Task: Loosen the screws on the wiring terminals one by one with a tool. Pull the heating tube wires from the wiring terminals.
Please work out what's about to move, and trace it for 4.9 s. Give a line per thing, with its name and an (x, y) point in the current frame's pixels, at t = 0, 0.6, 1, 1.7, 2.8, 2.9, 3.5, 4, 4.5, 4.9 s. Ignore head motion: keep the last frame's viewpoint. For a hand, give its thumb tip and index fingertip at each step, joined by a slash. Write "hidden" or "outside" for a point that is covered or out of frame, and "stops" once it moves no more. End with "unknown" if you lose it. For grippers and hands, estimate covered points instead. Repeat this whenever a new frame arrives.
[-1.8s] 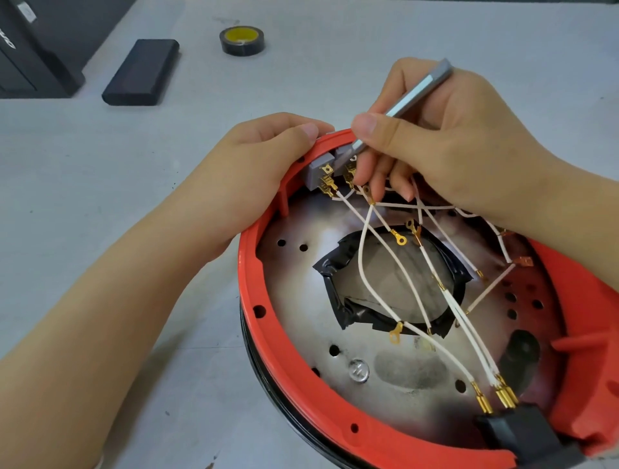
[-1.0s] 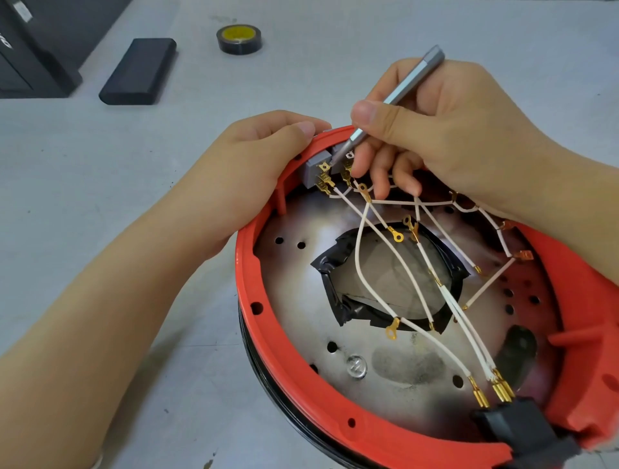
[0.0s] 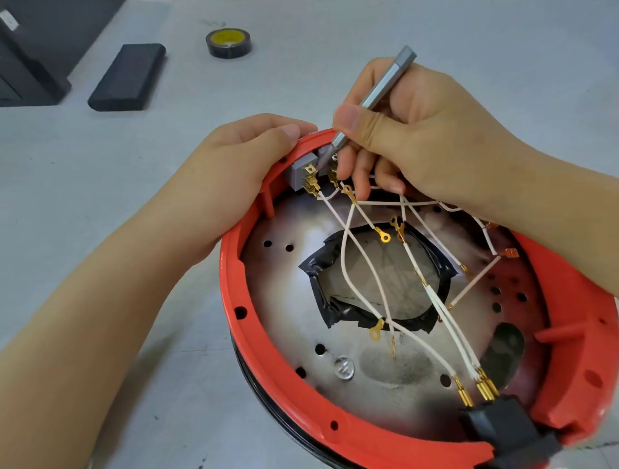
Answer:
silver precision screwdriver: (367, 106) (367, 103) (369, 105) (364, 95) (331, 192) (337, 182) (318, 138) (326, 108) outside outside
longer white wire with brass terminals: (368, 259) (368, 259) (368, 259) (368, 259) (364, 309) (363, 310) (303, 239) (314, 255) (437, 122) (492, 44)
round red-rimmed cooker base: (392, 288) (392, 288) (392, 289) (391, 292) (397, 290) (397, 291) (400, 298) (399, 287) stops
left hand: (293, 136)/(322, 137) (293, 134)/(322, 139) (294, 135)/(323, 139) (293, 136)/(322, 139) (298, 135)/(325, 139) (296, 136)/(326, 141) (298, 130)/(326, 131) (279, 77)/(301, 69) (295, 12)/outside (332, 55)/(339, 8)
right hand: (334, 111)/(350, 125) (326, 106)/(358, 121) (325, 107)/(355, 124) (327, 95)/(344, 121) (310, 214)/(319, 196) (303, 225)/(322, 200) (300, 230)/(270, 198) (289, 184)/(314, 128) (395, 17)/outside (468, 45)/outside

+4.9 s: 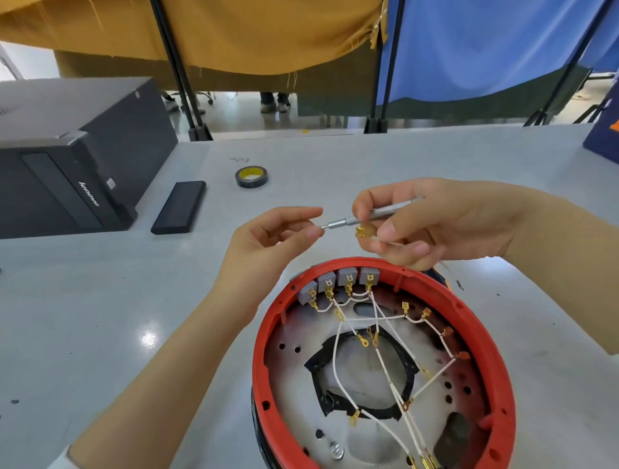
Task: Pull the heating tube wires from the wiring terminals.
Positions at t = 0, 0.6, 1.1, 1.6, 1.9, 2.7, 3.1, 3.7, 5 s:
silver precision screwdriver: (373, 213) (331, 198) (354, 190) (395, 272) (392, 286) (383, 260) (379, 254) (377, 260) (377, 254)
longer white wire with brass terminals: (399, 244) (322, 219) (344, 234) stops
round red-rimmed cooker base: (377, 375) (376, 363) (372, 368) (377, 378) (378, 388) (374, 380) (373, 377) stops
left hand: (319, 232)/(322, 211) (318, 266)/(324, 251) (313, 261)/(317, 248) (339, 274)/(353, 280) (339, 297)/(341, 300) (333, 287)/(335, 299) (328, 279)/(331, 286) (298, 278)/(321, 260) (298, 278)/(324, 266)
right hand: (384, 249)/(369, 228) (330, 214)/(320, 210) (328, 194)/(327, 202) (405, 233)/(378, 283) (392, 266)/(358, 272) (361, 267)/(364, 267) (358, 253)/(368, 264) (350, 272)/(361, 274) (349, 262)/(356, 272)

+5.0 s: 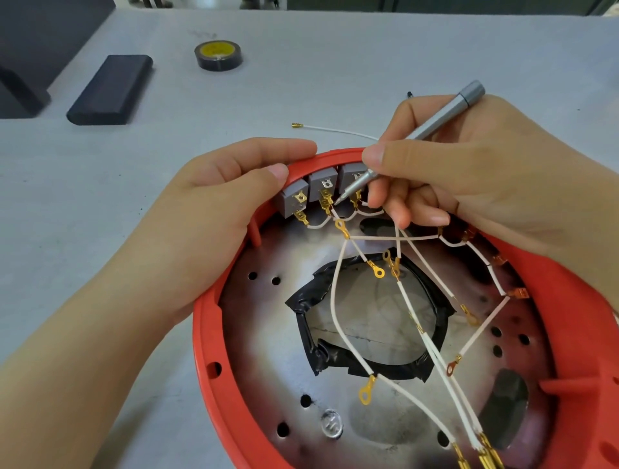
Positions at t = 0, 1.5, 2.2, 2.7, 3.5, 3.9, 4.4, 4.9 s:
silver precision screwdriver: (410, 141) (401, 148) (400, 149) (399, 148) (398, 146) (396, 138) (400, 163) (395, 140)
right hand: (363, 156)/(373, 173) (352, 168)/(361, 172) (351, 170)/(361, 172) unknown

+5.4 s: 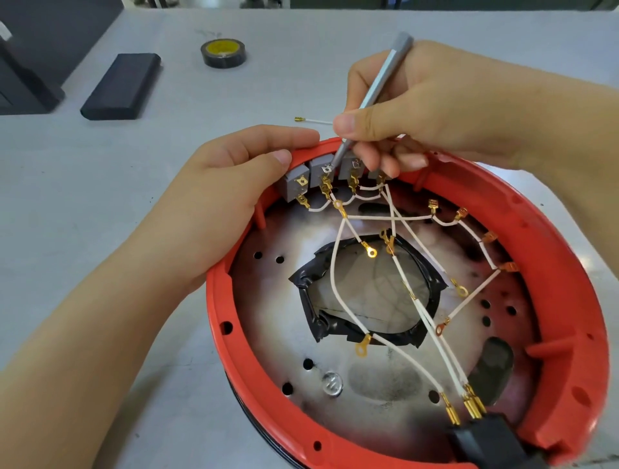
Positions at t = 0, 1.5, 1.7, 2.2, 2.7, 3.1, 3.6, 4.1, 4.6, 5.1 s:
silver precision screwdriver: (369, 101) (380, 114) (378, 113) (384, 128) (387, 125) (387, 127) (388, 124) (387, 128) (373, 104) (375, 105)
left hand: (287, 164)/(323, 149) (288, 154)/(323, 135) (290, 153)/(324, 136) (285, 155)/(322, 139) (284, 154)/(324, 138) (289, 150)/(326, 135) (290, 151)/(327, 136) (286, 151)/(325, 137) (295, 158)/(330, 148) (302, 170)/(322, 134)
right hand: (374, 54)/(413, 56) (326, 97)/(368, 125) (327, 95)/(372, 125) (331, 103)/(368, 137) (333, 101)/(374, 132) (333, 101)/(370, 133) (336, 98)/(374, 130) (334, 102)/(370, 134) (327, 96)/(369, 127) (330, 80)/(361, 125)

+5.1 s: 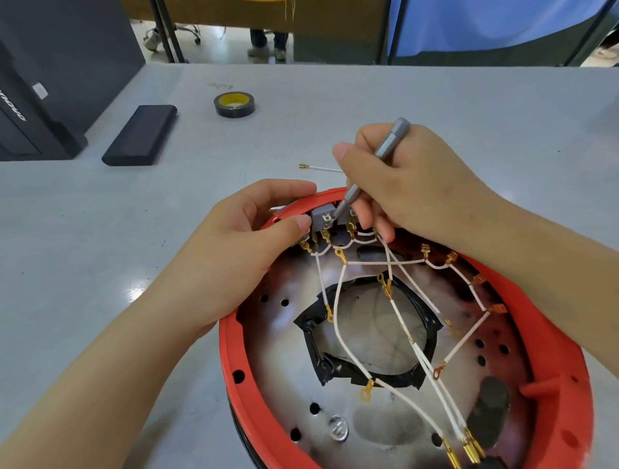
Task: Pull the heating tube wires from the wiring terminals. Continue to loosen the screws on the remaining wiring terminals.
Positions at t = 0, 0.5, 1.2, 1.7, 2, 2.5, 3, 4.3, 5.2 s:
silver precision screwdriver: (371, 168) (385, 194) (346, 249) (327, 272) (360, 247) (424, 144) (355, 151) (346, 132) (424, 184)
short white wire with brass terminals: (321, 277) (321, 277) (324, 282) (323, 268) (322, 260) (346, 156) (343, 173) (333, 153) (334, 156)
round red-rimmed cooker base: (387, 337) (386, 337) (386, 345) (386, 347) (387, 346) (386, 348) (385, 345) (383, 344) (369, 344)
left hand: (307, 222)/(324, 192) (305, 216)/(323, 191) (307, 227)/(327, 202) (307, 222)/(327, 195) (304, 220)/(325, 195) (297, 213)/(326, 198) (297, 208)/(326, 196) (296, 207)/(325, 194) (322, 196)/(327, 160)
right hand: (332, 147)/(360, 186) (326, 178)/(325, 213) (349, 278)/(316, 253) (312, 300)/(310, 268) (321, 272)/(329, 253) (345, 168)/(386, 140) (349, 170)/(344, 160) (343, 145)/(337, 136) (364, 146)/(347, 214)

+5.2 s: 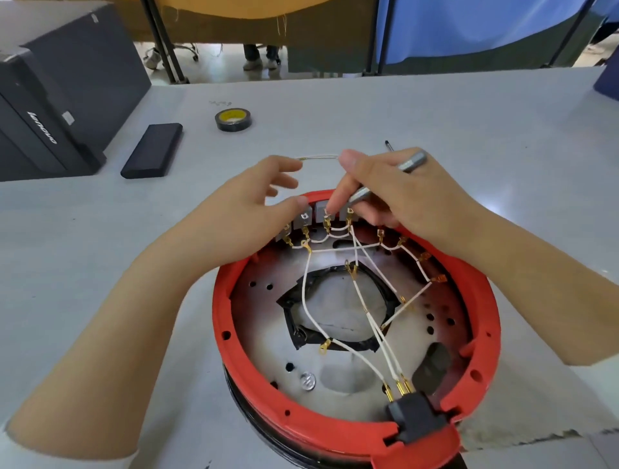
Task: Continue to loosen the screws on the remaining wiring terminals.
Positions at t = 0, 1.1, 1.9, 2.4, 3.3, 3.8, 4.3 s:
silver precision screwdriver: (382, 180) (377, 183) (368, 190) (361, 172) (361, 181) (379, 178) (381, 192)
left hand: (308, 194)/(312, 166) (313, 200)/(333, 190) (313, 199)/(335, 192) (311, 199)/(334, 192) (313, 200)/(335, 194) (309, 199)/(330, 191) (310, 200)/(330, 191)
right hand: (335, 154)/(326, 206) (336, 167)/(367, 190) (327, 171)/(360, 196) (328, 157)/(360, 181) (324, 165)/(352, 192) (333, 172)/(364, 187) (347, 179)/(377, 191)

